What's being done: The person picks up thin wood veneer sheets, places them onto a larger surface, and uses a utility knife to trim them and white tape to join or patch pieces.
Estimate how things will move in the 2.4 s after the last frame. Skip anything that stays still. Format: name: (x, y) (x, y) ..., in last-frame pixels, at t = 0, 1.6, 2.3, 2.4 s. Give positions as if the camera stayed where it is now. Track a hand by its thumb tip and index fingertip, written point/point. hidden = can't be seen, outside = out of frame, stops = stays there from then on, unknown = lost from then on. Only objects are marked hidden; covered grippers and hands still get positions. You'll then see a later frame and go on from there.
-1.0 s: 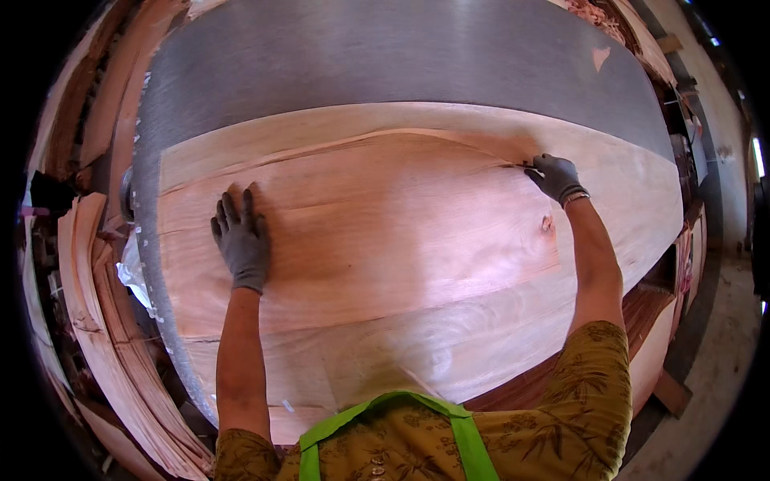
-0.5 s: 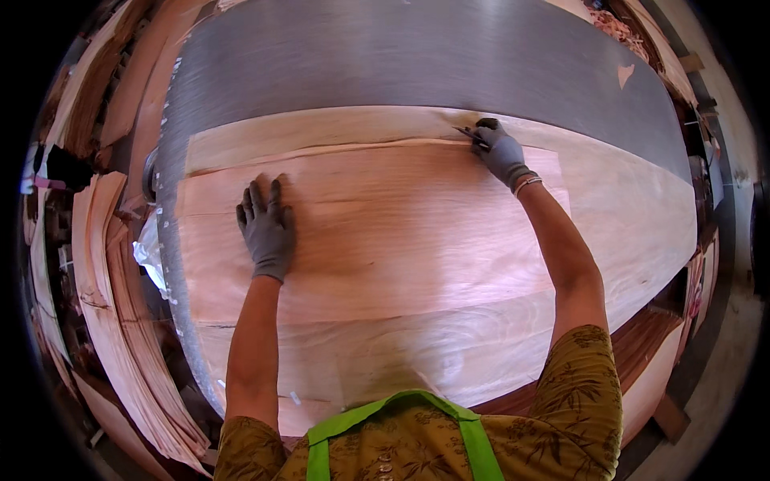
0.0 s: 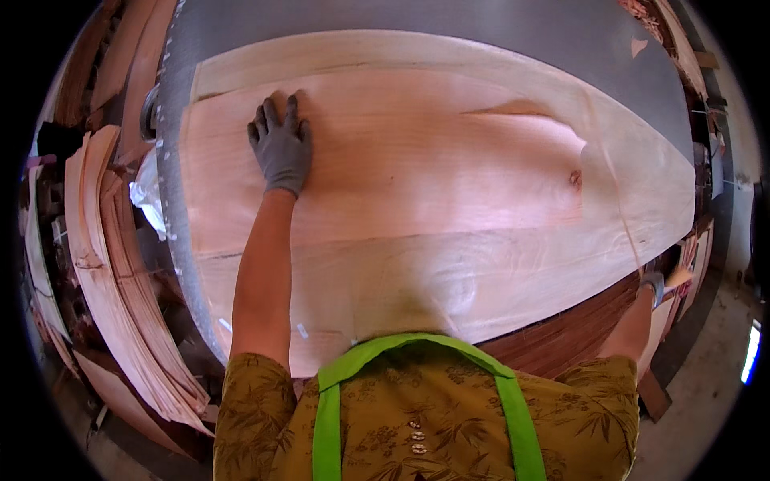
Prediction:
wide pink veneer sheet: (397, 177) (362, 266) stops
left hand: (304, 121)/(293, 97) (292, 111)/(279, 95) (221, 125)/(200, 103) (210, 129)/(190, 108)
right hand: (655, 272)/(663, 266) (407, 314)/(403, 307) unknown

